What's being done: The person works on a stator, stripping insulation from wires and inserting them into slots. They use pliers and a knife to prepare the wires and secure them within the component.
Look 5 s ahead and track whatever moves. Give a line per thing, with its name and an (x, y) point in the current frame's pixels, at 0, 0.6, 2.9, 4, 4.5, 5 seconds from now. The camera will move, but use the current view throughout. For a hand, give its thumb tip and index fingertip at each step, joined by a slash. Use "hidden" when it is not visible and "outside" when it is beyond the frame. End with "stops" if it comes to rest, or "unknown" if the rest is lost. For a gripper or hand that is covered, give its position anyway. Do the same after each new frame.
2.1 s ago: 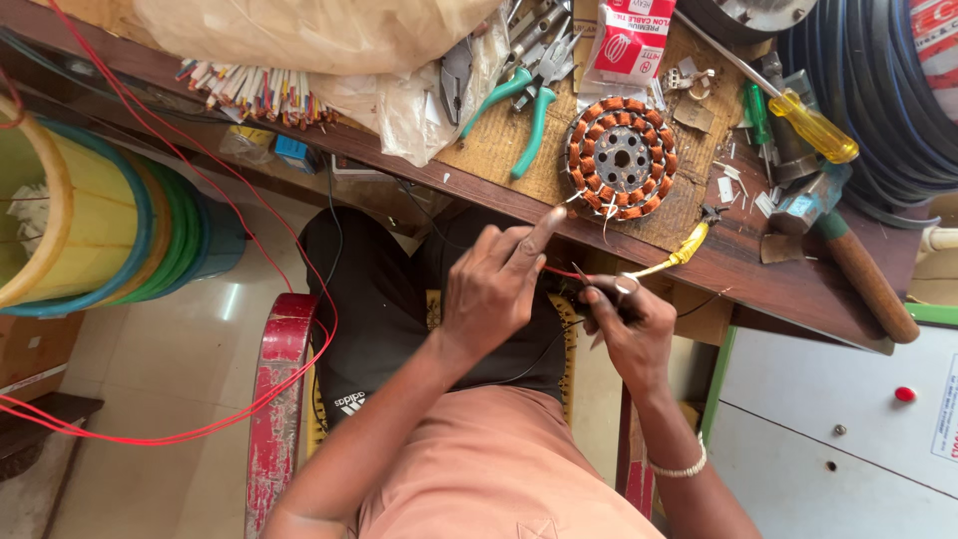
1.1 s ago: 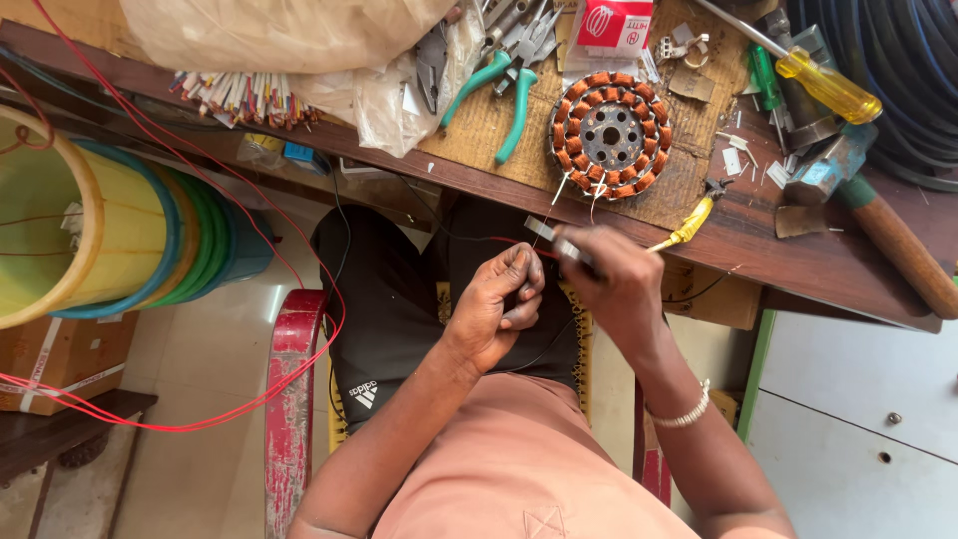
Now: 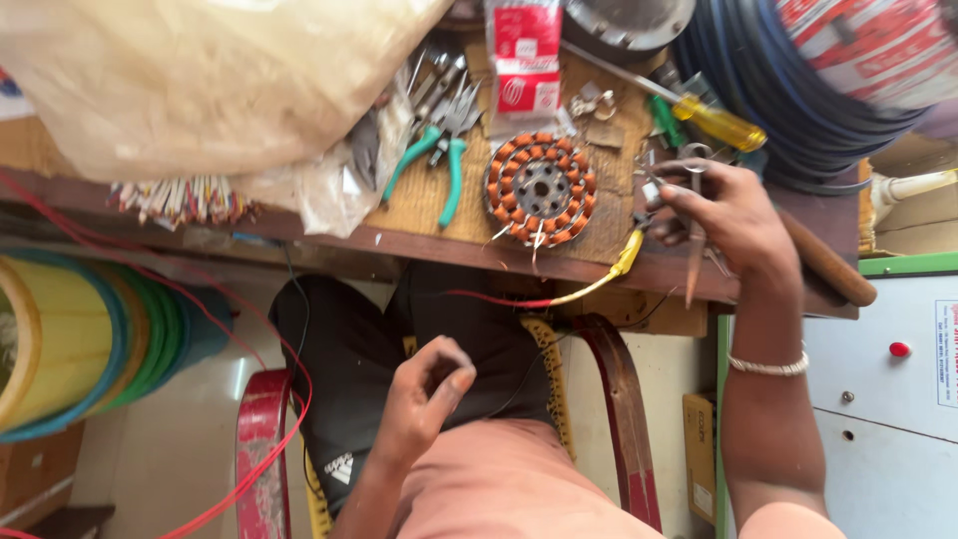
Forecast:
steel scissors: (696, 225) (646, 109) stops
large cream plastic bag: (210, 82) (210, 82) (210, 82) outside (179, 5) (213, 32)
left hand: (469, 370)/(467, 378) (464, 391)/(454, 388) (149, 176)/(132, 169) (133, 191)/(131, 174) (146, 218)/(132, 209) (156, 221)/(136, 214)
right hand: (667, 188)/(659, 173) (839, 32)/(846, 26) unknown

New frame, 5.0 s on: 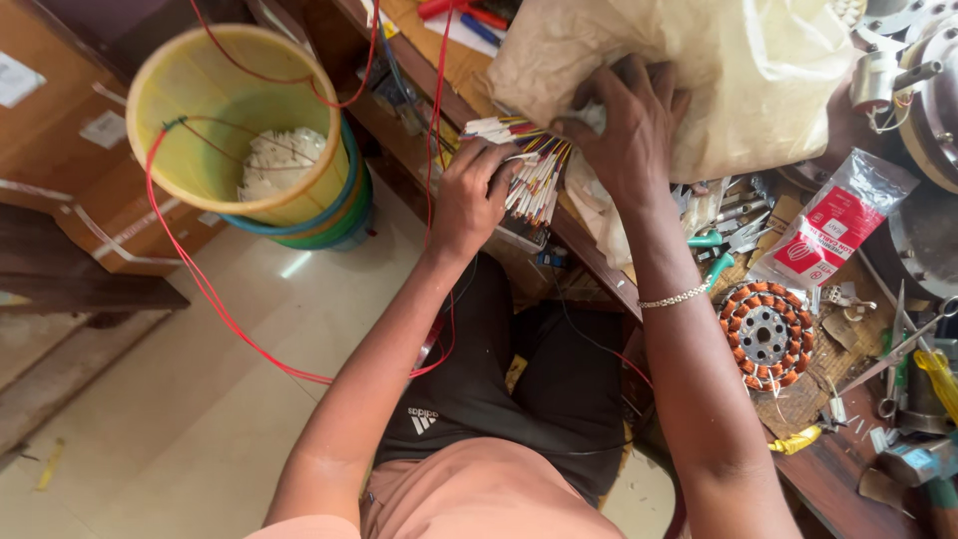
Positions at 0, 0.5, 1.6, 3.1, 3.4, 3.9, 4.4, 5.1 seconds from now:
copper-wound round stator: (765, 334) (765, 334) (765, 334) (765, 334) (765, 334) (765, 334) (794, 344) (797, 350)
large cream plastic bag: (674, 82) (672, 69) (712, 57) stops
set of coloured lead wires with white sleeves: (524, 151) (479, 169) (543, 370) (538, 373) (553, 399) (566, 412) (612, 415) (650, 409)
left hand: (515, 163)/(513, 151) (430, 183)/(433, 177) (509, 116)/(452, 80) (547, 364)/(541, 346) (553, 401)/(552, 389) (539, 416)/(550, 385) (713, 378)/(859, 361) (730, 392)/(871, 337)
right hand: (557, 126)/(586, 101) (551, 112)/(579, 82) (540, 371)/(531, 371) (576, 383)/(576, 379) (567, 407)/(571, 398) (616, 443)/(632, 445) (638, 461)/(646, 450) (661, 459)/(674, 456)

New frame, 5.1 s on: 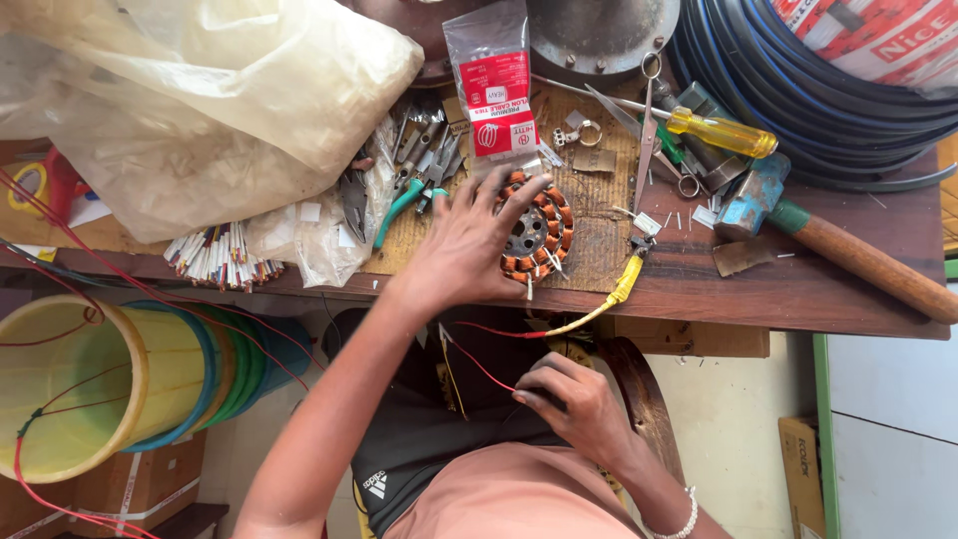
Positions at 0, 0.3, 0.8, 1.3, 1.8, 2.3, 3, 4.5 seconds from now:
copper-wound round stator: (521, 228) (499, 234) stops
set of coloured lead wires with white sleeves: (479, 367) (519, 369) (441, 358) (567, 274) (525, 274) (519, 289) (520, 293) (522, 298)
left hand: (520, 299)/(543, 174) (537, 326)/(515, 255) (457, 354)/(459, 342) (576, 281)/(577, 267) (536, 252)/(551, 230) (555, 249)/(557, 234) stops
right hand: (520, 395)/(526, 384) (537, 378)/(542, 366) (602, 349)/(604, 347) (576, 252)/(572, 233) (592, 251)/(597, 246) (596, 240)/(597, 242) (598, 238)/(597, 239) (597, 235)/(599, 234)

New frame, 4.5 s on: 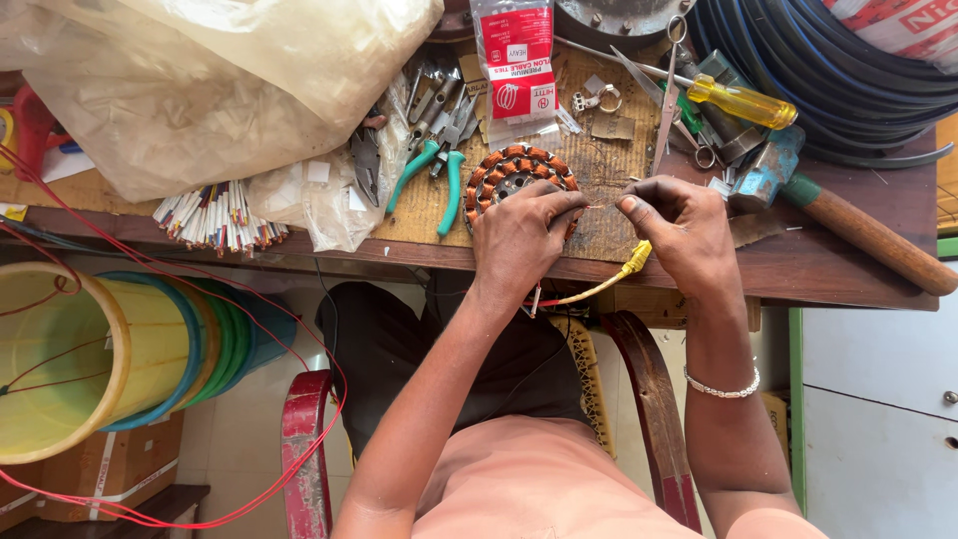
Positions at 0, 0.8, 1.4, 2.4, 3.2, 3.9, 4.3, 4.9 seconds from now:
right hand: (622, 202)/(622, 201) (599, 189)/(602, 180) (590, 173)/(592, 166) (584, 185)/(586, 173) (586, 189)/(585, 184) (582, 222)/(586, 207) (583, 213)/(585, 203) (588, 195)/(591, 183)

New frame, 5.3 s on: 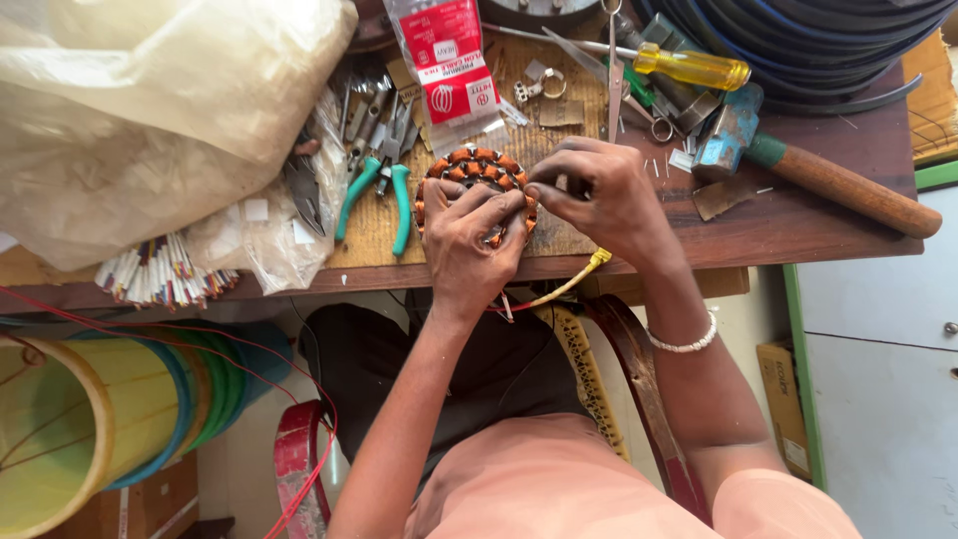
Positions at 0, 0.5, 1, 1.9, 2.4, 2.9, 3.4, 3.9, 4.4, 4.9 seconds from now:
right hand: (535, 193)/(536, 179) (533, 187)/(531, 177) (530, 192)/(531, 182) (535, 206)/(537, 189) (546, 191)/(551, 178) (543, 205)/(550, 185) (549, 182)/(541, 193) (544, 203)/(541, 189) (542, 204)/(546, 194) (544, 202)/(543, 200)

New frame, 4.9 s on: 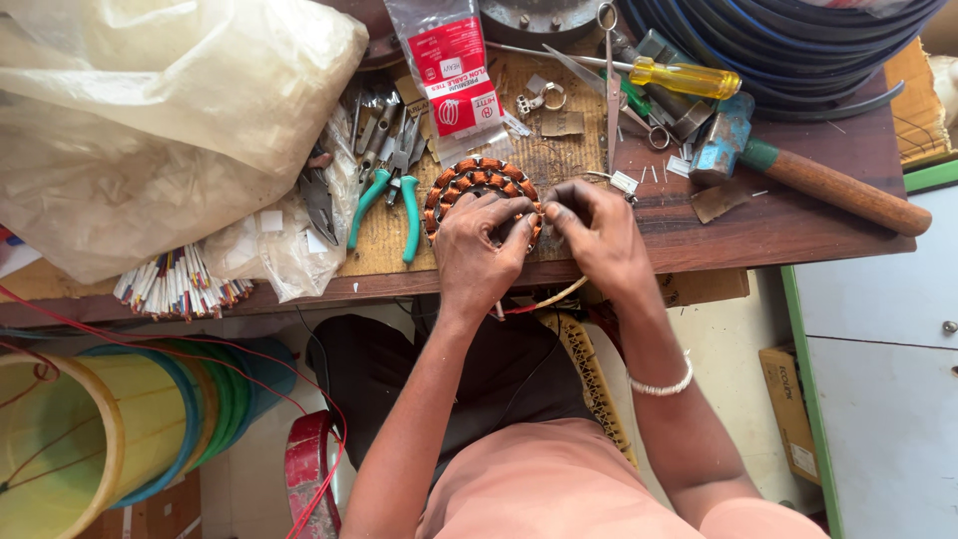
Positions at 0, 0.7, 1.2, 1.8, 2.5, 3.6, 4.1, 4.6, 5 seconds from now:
set of coloured lead wires with white sleeves: (500, 273) (500, 272) (502, 270) (501, 272) (501, 274) (517, 275) (521, 275) (525, 269) (517, 268)
right hand: (549, 208)/(547, 206) (560, 218)/(550, 198) (558, 225)/(547, 203) (557, 227)/(545, 205) (554, 204)/(559, 199) (555, 205)/(556, 208) (554, 224)/(555, 203) (556, 218)/(561, 220) (545, 236)/(552, 206)

